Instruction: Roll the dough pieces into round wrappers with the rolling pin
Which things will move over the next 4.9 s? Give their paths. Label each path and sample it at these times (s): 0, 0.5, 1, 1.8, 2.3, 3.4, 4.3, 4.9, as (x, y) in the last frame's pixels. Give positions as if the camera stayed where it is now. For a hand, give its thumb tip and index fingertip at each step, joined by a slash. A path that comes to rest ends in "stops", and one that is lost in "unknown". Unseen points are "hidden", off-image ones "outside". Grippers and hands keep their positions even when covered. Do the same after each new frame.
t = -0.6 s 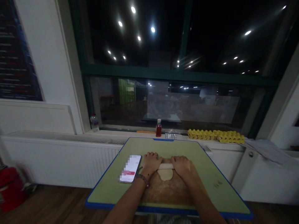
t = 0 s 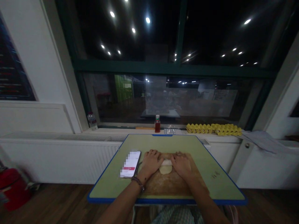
wooden rolling pin: (167, 162) (167, 165) (169, 163) (175, 156) (174, 157) (172, 159) (170, 166) (170, 173)
left hand: (162, 157)/(161, 156) (167, 166)/(165, 157) (170, 168)/(168, 157) (167, 178)/(169, 165) (171, 171)/(168, 164) (167, 173)/(161, 160) (161, 159)/(160, 157) (163, 173)/(161, 161)
right hand: (173, 156)/(173, 157) (177, 166)/(171, 160) (175, 159)/(172, 157) (175, 155)/(176, 154) (174, 155)/(175, 156) (172, 157)/(173, 157) (172, 159)/(169, 157) (173, 173)/(169, 162)

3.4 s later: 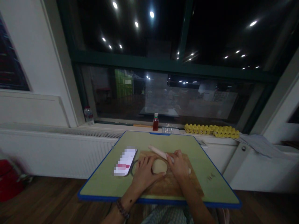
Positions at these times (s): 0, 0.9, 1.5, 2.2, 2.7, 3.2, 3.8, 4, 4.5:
wooden rolling pin: (168, 158) (166, 165) (165, 173) (166, 165) (166, 169) (165, 171) stops
left hand: (162, 172)/(157, 159) (157, 158)/(156, 156) (158, 172)/(157, 160) (157, 154)/(157, 151) (157, 159)/(157, 154) (157, 163)/(156, 156) (155, 167)/(155, 159) (156, 164)/(156, 158) (153, 164)/(155, 158)
right hand: (168, 156)/(169, 156) (168, 158)/(165, 156) (168, 173)/(165, 161) (167, 157)/(166, 155) (168, 164)/(168, 157) (167, 169)/(167, 159) (166, 175)/(166, 164) (166, 170)/(165, 162) (166, 171)/(164, 161)

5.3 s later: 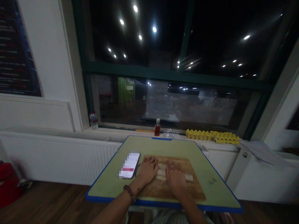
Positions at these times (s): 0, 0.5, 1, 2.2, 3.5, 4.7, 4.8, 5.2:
wooden rolling pin: (168, 174) (167, 167) (166, 165) (166, 165) (173, 158) (171, 161) (170, 161) (169, 166)
left hand: (157, 165)/(159, 161) (159, 160)/(159, 156) (159, 157)/(157, 156) (160, 159)/(159, 161) (167, 180)/(162, 166) (167, 183)/(175, 179) (168, 183)/(178, 179) (161, 156)/(158, 150)
right hand: (168, 169)/(166, 163) (164, 161)/(164, 158) (165, 156)/(164, 157) (166, 157)/(164, 155) (176, 161)/(176, 160) (175, 163)/(175, 162) (174, 165)/(173, 162) (173, 164)/(171, 163)

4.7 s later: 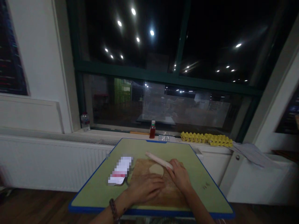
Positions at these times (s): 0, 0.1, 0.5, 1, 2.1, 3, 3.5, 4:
wooden rolling pin: (165, 164) (164, 165) (163, 170) (161, 170) (161, 174) (159, 165) stops
left hand: (160, 189)/(168, 184) (161, 189)/(171, 184) (155, 159)/(153, 153) (156, 163)/(154, 158) (156, 166)/(157, 162) (153, 150)/(150, 148) (153, 153)/(150, 151) (154, 155)/(151, 153)
right hand: (169, 167)/(169, 165) (168, 168)/(167, 166) (166, 168)/(165, 167) (170, 167)/(167, 163) (172, 174)/(168, 167) (167, 160)/(166, 158) (167, 157)/(167, 157) (169, 162)/(167, 160)

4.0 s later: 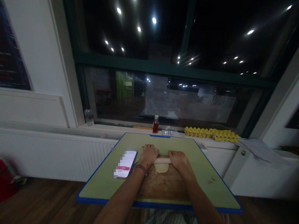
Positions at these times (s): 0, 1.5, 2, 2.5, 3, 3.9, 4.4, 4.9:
wooden rolling pin: (164, 161) (165, 165) (163, 165) (164, 166) (165, 168) (165, 172) stops
left hand: (158, 150)/(154, 148) (163, 161)/(160, 154) (158, 155)/(154, 148) (161, 157)/(158, 149) (160, 161)/(159, 152) (160, 164)/(161, 156) (159, 165)/(161, 157) (160, 167)/(162, 160)
right hand: (172, 156)/(171, 155) (173, 162)/(171, 161) (162, 156)/(162, 152) (163, 159)/(161, 155) (165, 161)/(163, 156) (166, 165)/(163, 159) stops

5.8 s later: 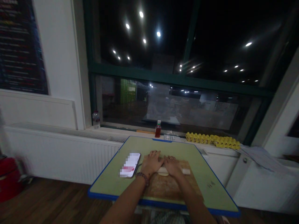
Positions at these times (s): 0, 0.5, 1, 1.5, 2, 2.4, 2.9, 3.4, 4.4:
wooden rolling pin: (167, 170) (168, 169) (168, 173) (167, 175) (167, 176) (167, 180) (168, 184) (181, 158) (179, 157)
left hand: (163, 159)/(160, 152) (161, 158)/(158, 155) (162, 163)/(162, 160) (162, 165)/(162, 163) (162, 167)/(163, 162) (163, 173)/(164, 165) (157, 180)/(160, 166) (161, 175)/(159, 164) (166, 166)/(167, 163)

